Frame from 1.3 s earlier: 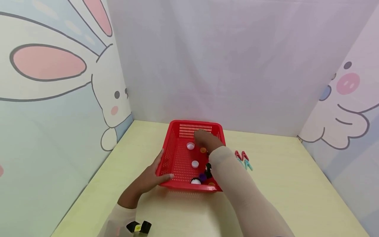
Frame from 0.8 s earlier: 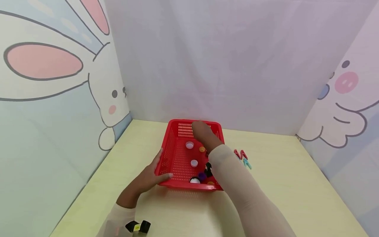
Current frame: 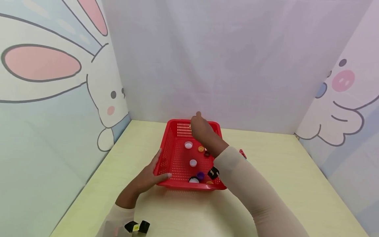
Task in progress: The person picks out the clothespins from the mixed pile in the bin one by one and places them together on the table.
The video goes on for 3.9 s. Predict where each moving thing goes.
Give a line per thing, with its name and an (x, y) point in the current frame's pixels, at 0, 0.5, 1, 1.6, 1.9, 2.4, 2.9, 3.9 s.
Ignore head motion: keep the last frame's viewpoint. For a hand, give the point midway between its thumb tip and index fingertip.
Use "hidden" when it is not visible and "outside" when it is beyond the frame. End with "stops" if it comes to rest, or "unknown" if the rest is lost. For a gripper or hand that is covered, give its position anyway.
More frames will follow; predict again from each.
yellow clothespin: hidden (193, 129) (203, 135) (220, 141) (232, 146) (248, 161) (250, 169) (248, 172)
right hand: (193, 131) (194, 133) (205, 141) (224, 148) (234, 154) (248, 167) (250, 173) (250, 178)

